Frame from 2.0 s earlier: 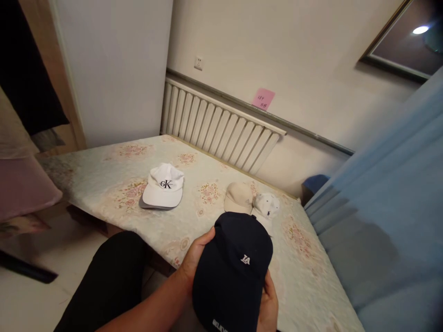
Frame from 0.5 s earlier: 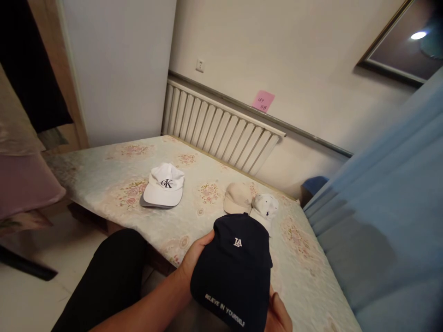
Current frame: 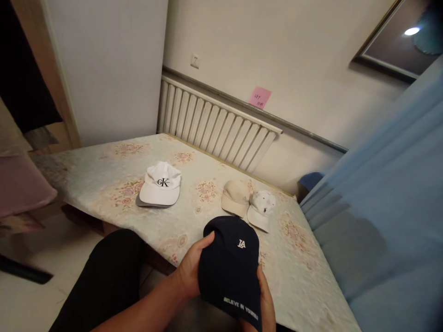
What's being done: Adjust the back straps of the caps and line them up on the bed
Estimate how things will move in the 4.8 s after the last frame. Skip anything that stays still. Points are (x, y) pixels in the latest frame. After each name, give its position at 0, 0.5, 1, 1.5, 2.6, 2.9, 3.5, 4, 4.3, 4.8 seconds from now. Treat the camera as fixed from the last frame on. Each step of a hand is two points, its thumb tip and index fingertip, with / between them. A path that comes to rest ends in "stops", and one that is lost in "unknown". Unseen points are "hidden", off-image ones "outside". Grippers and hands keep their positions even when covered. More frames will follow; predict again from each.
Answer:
navy blue baseball cap: (230, 267) (225, 265) (223, 264) (222, 269) (217, 269) (221, 273) (220, 272) (221, 267) (221, 253) (219, 246)
left hand: (217, 233)/(238, 245) (220, 235)/(238, 254) (230, 252)/(233, 254) (226, 250)/(229, 250) (229, 255)/(232, 255) (227, 254)/(229, 256) (223, 253)/(227, 258) (218, 268)/(232, 249) (218, 273)/(233, 249) (220, 232)/(225, 240)
right hand: (258, 266)/(242, 258) (259, 268)/(251, 262) (245, 275)/(239, 260) (241, 265)/(245, 246) (212, 268)/(222, 242) (241, 259)/(247, 241) (240, 258)/(244, 241) (237, 259)/(243, 239) (222, 265)/(230, 240) (214, 270)/(219, 246)

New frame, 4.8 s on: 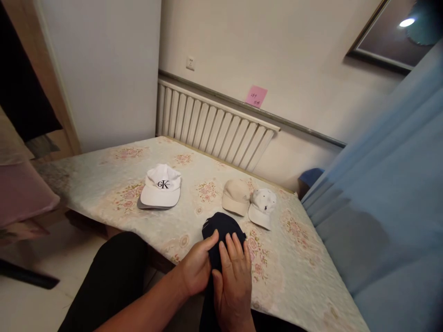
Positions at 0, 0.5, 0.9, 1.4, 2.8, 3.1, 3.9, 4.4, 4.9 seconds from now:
navy blue baseball cap: (219, 244) (223, 256) (218, 249) (220, 247) (222, 257) (225, 246) (227, 248) (220, 255) (226, 248)
left hand: (219, 231)/(225, 238) (219, 234)/(238, 243) (218, 236)/(233, 236) (220, 237)/(229, 243) (222, 240)/(234, 244) (223, 234)/(230, 238) (225, 236)/(225, 224) (228, 247)/(235, 232) (224, 241)/(224, 228)
right hand: (215, 268)/(219, 244) (243, 258)/(250, 237) (219, 261)/(230, 236) (214, 274)/(223, 257) (238, 256)/(245, 236) (219, 265)/(226, 254) (221, 276)/(218, 268) (217, 274)/(231, 237) (215, 272)/(220, 258)

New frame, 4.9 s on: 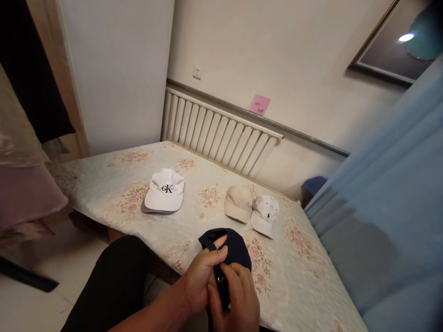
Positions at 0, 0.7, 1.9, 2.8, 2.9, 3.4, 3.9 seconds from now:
navy blue baseball cap: (231, 255) (226, 258) (245, 237) (233, 243) (236, 247) (235, 251) (236, 252)
left hand: (229, 249)/(228, 235) (211, 224)/(223, 226) (240, 223)/(240, 237) (232, 248)/(236, 252) (231, 248)/(240, 250) (227, 238)/(239, 241) (232, 249)/(240, 257)
right hand: (220, 280)/(225, 266) (225, 292)/(215, 273) (229, 275)/(225, 267) (233, 266)/(241, 241) (247, 261)/(253, 241) (246, 269)/(252, 248) (221, 275)/(226, 249)

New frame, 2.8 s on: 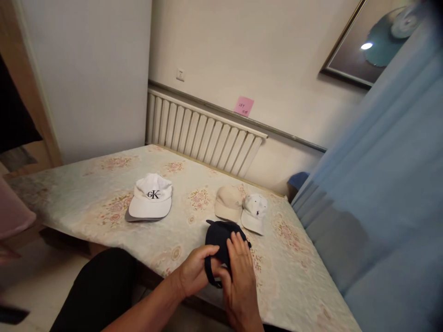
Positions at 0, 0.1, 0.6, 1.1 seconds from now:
navy blue baseball cap: (221, 244) (225, 248) (224, 252) (225, 253)
left hand: (221, 249)/(225, 253) (220, 249)/(229, 250) (216, 239)/(228, 242) (221, 250)/(229, 257)
right hand: (222, 267)/(229, 241) (236, 261)/(241, 240) (235, 269)/(240, 247) (210, 278)/(215, 251)

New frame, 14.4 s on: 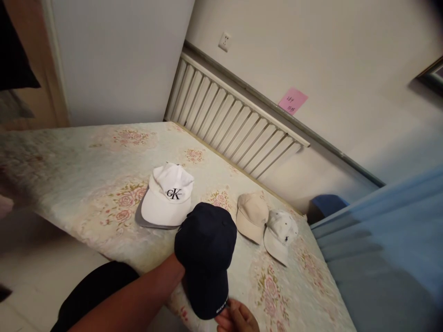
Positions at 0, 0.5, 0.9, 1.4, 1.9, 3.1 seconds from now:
navy blue baseball cap: (206, 255) (218, 235) (227, 220) (237, 204) (227, 191) (225, 192)

